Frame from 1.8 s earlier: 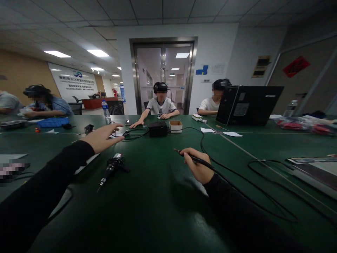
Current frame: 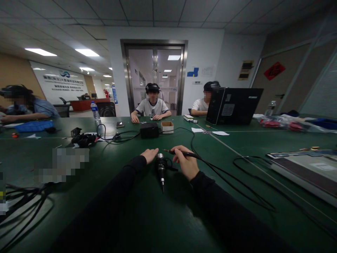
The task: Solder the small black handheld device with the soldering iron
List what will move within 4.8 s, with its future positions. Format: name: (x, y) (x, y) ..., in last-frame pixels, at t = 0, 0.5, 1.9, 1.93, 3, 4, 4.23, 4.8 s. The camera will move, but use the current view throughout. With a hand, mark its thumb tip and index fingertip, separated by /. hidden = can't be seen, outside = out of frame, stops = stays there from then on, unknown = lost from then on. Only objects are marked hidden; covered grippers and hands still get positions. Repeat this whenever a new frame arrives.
black corded soldering iron: (183, 153) (182, 154) (181, 159) stops
right hand: (175, 148)/(171, 152) (175, 150)/(171, 153) (172, 155)/(168, 158) stops

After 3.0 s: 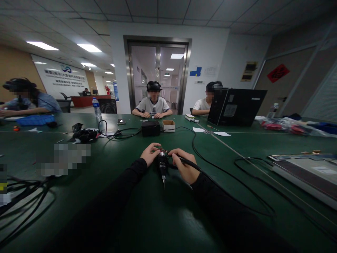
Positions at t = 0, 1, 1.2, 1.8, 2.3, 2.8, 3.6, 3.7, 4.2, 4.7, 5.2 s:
small black handheld device with metal tip: (163, 164) (163, 164) (163, 164) (163, 164) (163, 164) (163, 165) (155, 166) (142, 167) (107, 178) (63, 191) (147, 169)
left hand: (160, 151)/(160, 147) (161, 151)/(160, 147) (161, 151)/(160, 147) (161, 151)/(160, 147) (160, 151)/(160, 147) (160, 151)/(160, 148) (158, 173)/(156, 155) (144, 174)/(143, 155) unknown
right hand: (173, 155)/(169, 157) (175, 154)/(170, 156) (173, 154)/(169, 157) (174, 154)/(170, 157) (174, 153)/(170, 157) (176, 152)/(171, 155) (179, 150)/(174, 152) stops

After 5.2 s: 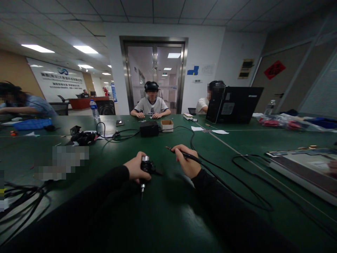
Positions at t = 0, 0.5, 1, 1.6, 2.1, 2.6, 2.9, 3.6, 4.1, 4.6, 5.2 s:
small black handheld device with metal tip: (145, 169) (162, 163) stops
left hand: (151, 178)/(147, 159) (169, 161)/(159, 149) (160, 149)/(161, 149) (161, 149)/(159, 146) stops

